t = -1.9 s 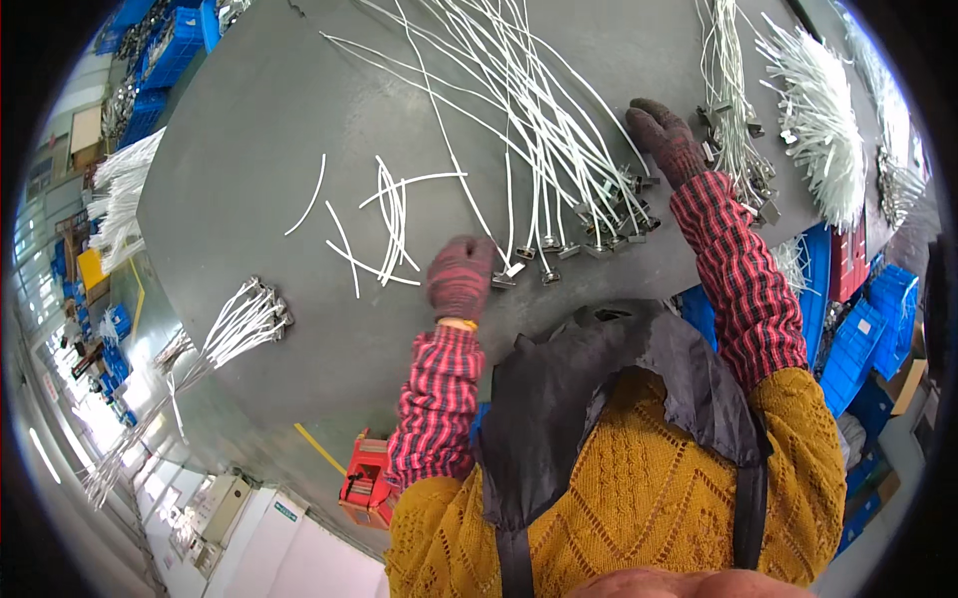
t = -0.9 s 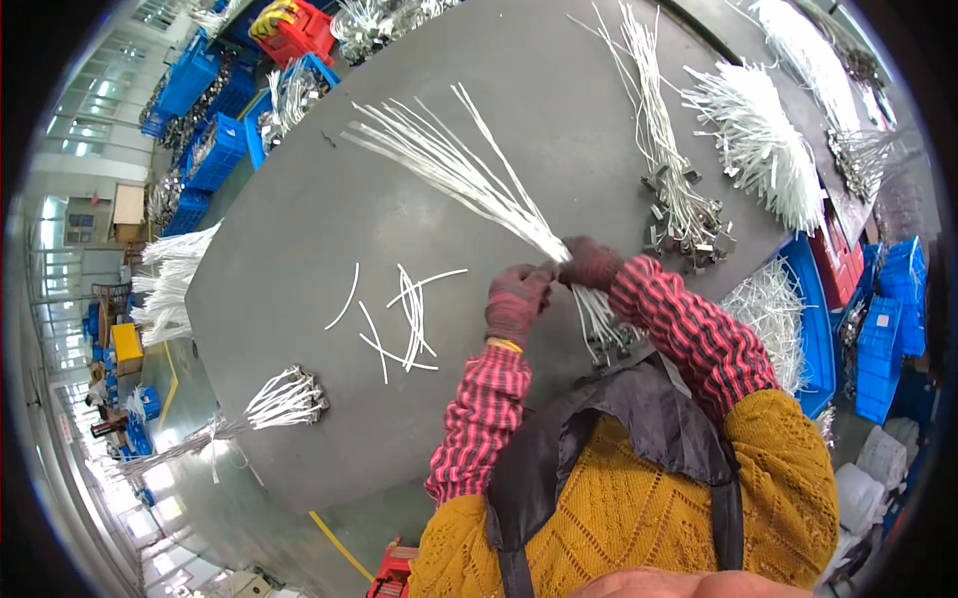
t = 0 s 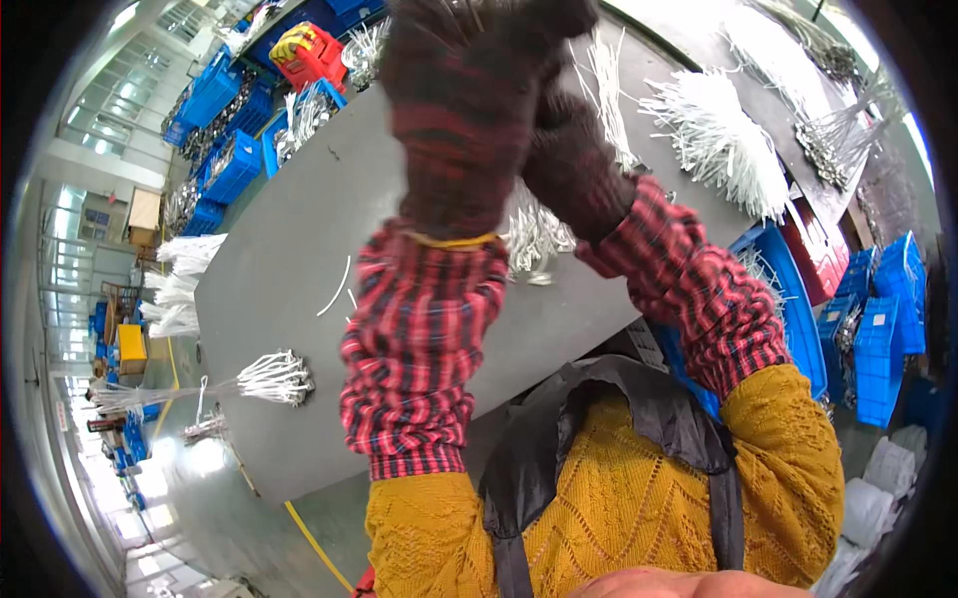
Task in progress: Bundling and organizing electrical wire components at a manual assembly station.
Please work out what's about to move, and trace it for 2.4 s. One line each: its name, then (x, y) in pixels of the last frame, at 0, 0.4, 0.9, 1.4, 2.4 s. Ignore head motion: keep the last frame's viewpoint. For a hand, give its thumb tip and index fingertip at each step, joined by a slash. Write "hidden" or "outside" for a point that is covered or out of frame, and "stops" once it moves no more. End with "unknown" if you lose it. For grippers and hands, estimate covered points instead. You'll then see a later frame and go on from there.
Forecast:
bundle of white wires with metal clips: (524, 202) (472, 230) (437, 184) (428, 224) (437, 248)
left hand: (589, 8)/outside (427, 46)/(415, 19) (473, 61)/(453, 43) (412, 97)/(402, 92) (413, 102)/(420, 86)
right hand: (452, 146)/(455, 86) (393, 196)/(384, 129) (584, 221)/(579, 205) (542, 273)/(529, 266) (496, 200)/(481, 175)

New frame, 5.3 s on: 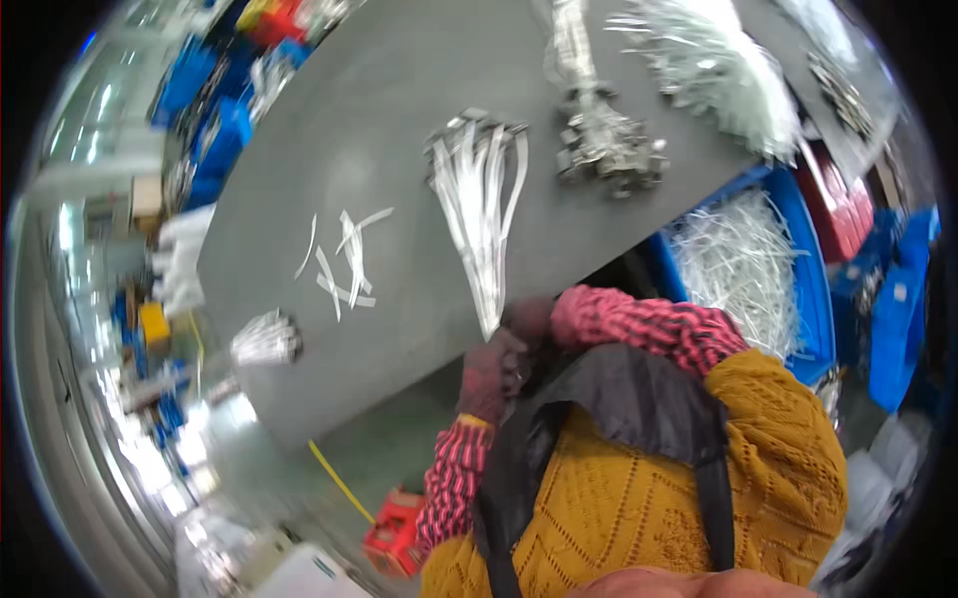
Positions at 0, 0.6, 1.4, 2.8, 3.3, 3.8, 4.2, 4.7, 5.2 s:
thin white plastic tie strip: hidden (437, 351) (466, 325) (460, 297) (471, 334) (504, 325) (505, 313) (475, 345) (498, 333)
left hand: (509, 345)/(511, 355) (491, 352)/(496, 328) (476, 327)/(489, 331) (468, 334)/(472, 326) (456, 335)/(430, 311) (464, 340)/(468, 329) (445, 340)/(451, 354) (447, 332)/(451, 318) (481, 333)/(482, 324)
right hand: (516, 350)/(510, 343) (489, 297)/(477, 293) (526, 350)/(504, 338) (495, 321)/(487, 322) (500, 312)/(494, 300) (532, 337)/(524, 323) (515, 314)/(523, 329) (482, 330)/(477, 332) (493, 334)/(479, 320)

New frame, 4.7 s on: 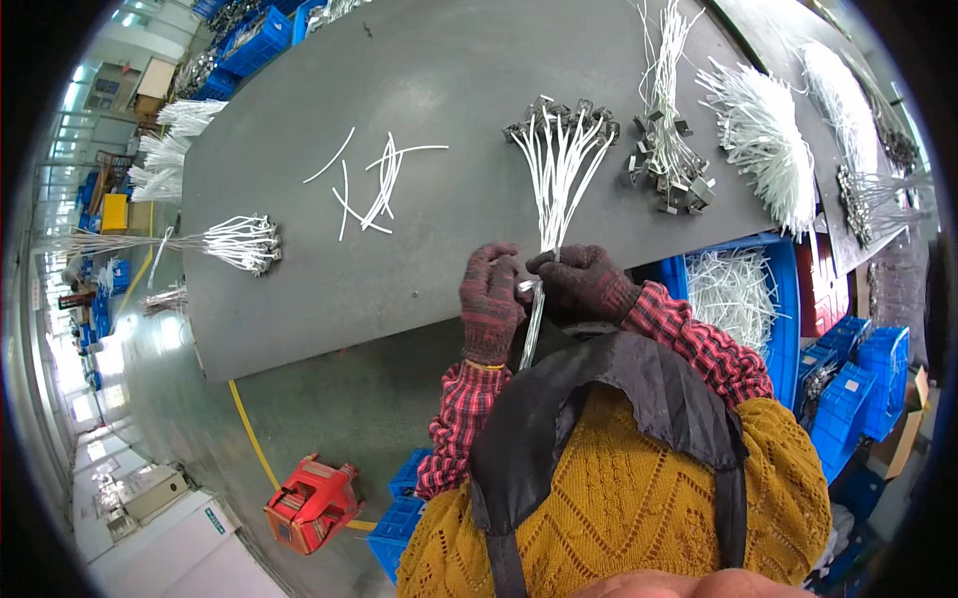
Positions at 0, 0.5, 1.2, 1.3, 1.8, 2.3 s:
bundle of white wires with metal clips: (546, 257) (540, 256) (525, 267) (529, 272) (428, 209) (188, 330)
thin white plastic tie strip: (530, 286) (546, 286) (523, 283) (529, 286) (414, 205) (167, 330)
left hand: (511, 262)/(515, 251) (530, 279)/(528, 274) (497, 271)/(497, 264) (495, 275)/(497, 275) (414, 233)/(399, 220) (157, 352)/(151, 332)
right hand: (544, 272)/(532, 275) (541, 284)/(531, 267) (548, 298)/(543, 285) (562, 311)/(556, 298) (609, 284)/(604, 275) (615, 254)/(607, 248)

